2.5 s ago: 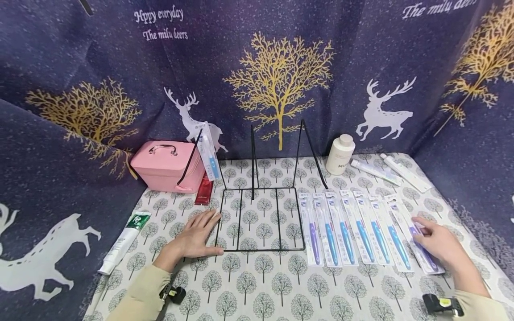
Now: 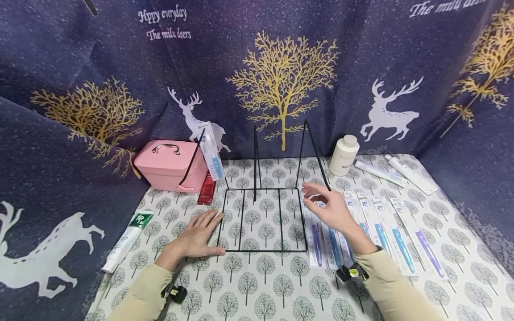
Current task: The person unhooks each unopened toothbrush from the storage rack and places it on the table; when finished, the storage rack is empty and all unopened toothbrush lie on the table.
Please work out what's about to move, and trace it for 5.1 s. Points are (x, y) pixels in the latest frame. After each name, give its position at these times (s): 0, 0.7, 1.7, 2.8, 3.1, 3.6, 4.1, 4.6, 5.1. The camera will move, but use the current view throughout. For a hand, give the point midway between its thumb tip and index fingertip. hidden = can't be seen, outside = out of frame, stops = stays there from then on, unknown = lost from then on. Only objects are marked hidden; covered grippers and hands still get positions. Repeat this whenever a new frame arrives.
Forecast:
packaged blue toothbrush: (211, 152) (211, 152) (210, 152) (209, 163) (207, 172) (203, 187) (199, 205) (196, 214) (196, 221)
right hand: (303, 194) (248, 178) (212, 158) (211, 163) (210, 171) (206, 189) (203, 207) (201, 219) (205, 229)

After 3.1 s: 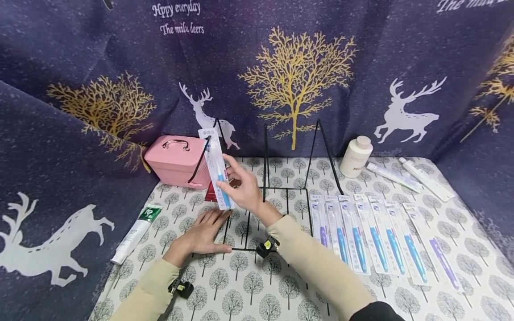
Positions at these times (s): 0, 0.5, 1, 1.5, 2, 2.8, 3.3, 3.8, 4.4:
packaged blue toothbrush: (216, 170) (212, 186) (208, 204) (205, 215) (206, 223) (358, 198) (458, 186) (472, 207) (471, 240)
left hand: (229, 230) (227, 231) (230, 238) (228, 239) (229, 243) (229, 232) unknown
right hand: (219, 170) (215, 188) (212, 207) (210, 219) (214, 231) (364, 217) (461, 200) (482, 208) (477, 229)

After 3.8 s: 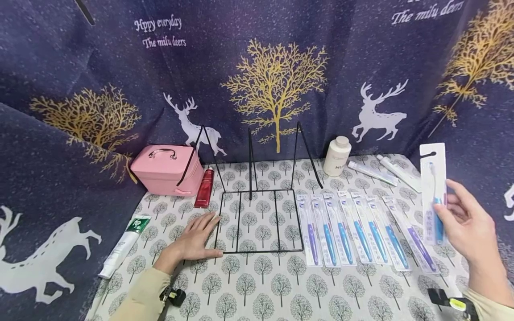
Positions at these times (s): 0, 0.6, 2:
packaged blue toothbrush: (434, 193) (440, 225) (428, 237)
right hand: (444, 194) (444, 215) (432, 235)

